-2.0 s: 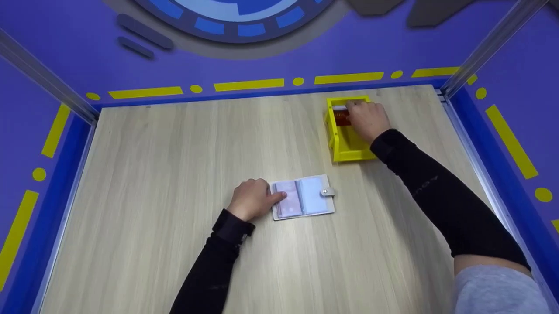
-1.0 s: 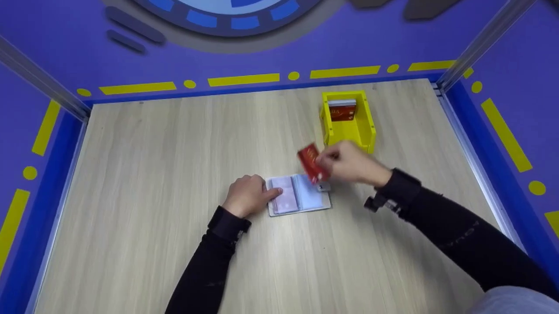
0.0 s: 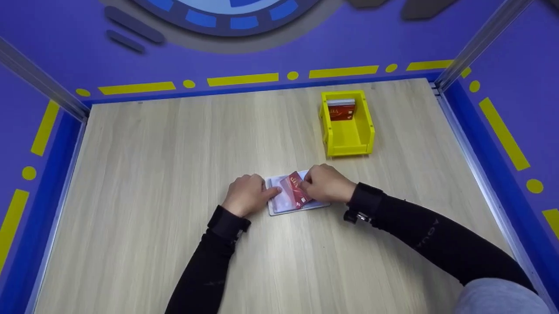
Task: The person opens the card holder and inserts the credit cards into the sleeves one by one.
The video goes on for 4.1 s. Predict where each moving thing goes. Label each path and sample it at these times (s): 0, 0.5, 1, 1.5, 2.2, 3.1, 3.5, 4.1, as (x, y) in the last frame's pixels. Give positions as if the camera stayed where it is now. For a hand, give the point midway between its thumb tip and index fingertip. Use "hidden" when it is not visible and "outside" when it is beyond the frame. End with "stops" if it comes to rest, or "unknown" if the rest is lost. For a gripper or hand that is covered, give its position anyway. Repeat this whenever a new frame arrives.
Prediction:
red VIP card: (296, 189) (294, 191) (284, 193) (283, 194) (281, 194) (281, 194) (281, 194) hidden
right hand: (310, 193) (305, 196) (298, 196) (301, 201) (306, 175) (311, 183) (288, 184) (286, 179)

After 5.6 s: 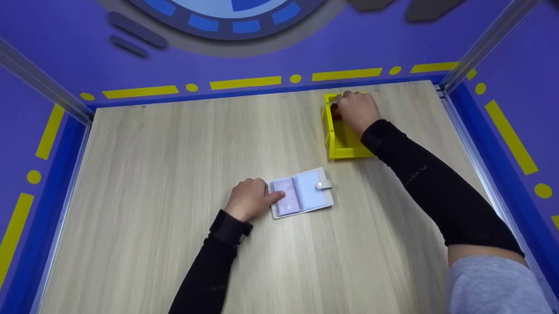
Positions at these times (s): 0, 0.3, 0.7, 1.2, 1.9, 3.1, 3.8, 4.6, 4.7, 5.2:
red VIP card: (338, 112) (340, 108) (344, 101) (308, 166) (304, 193) (287, 197) stops
right hand: (344, 108) (342, 108) (350, 102) (319, 160) (313, 188) (298, 194) (299, 198) (319, 189) (324, 189) (334, 192)

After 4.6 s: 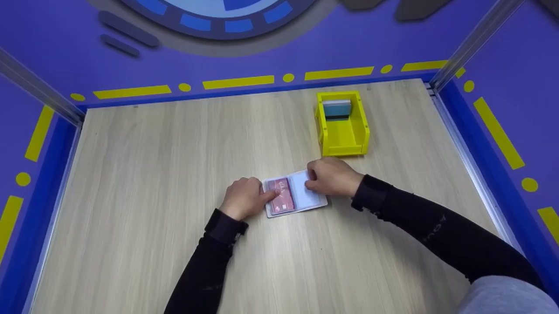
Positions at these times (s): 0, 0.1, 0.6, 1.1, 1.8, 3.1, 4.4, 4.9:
white card holder with clear sleeves: (293, 193) (294, 193) (294, 193) (293, 192) (281, 196) (281, 194) (295, 179) (302, 162)
right hand: (314, 187) (319, 186) (328, 189) (333, 187) (287, 189) (282, 198) (306, 181) (311, 170)

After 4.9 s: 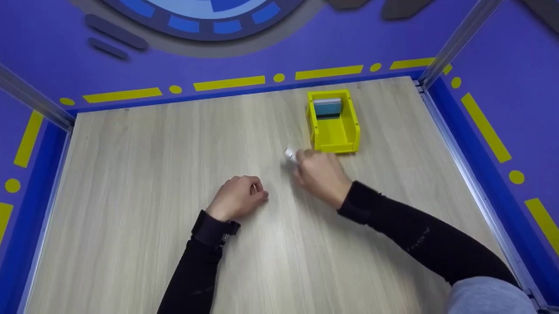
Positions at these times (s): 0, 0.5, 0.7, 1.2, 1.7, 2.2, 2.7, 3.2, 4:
white card holder with clear sleeves: (293, 160) (280, 183) (281, 187) (282, 187) (279, 188) stops
right hand: (303, 168) (285, 196) (290, 189) (302, 193) (297, 200) (309, 187) (294, 190) (286, 195) (287, 191)

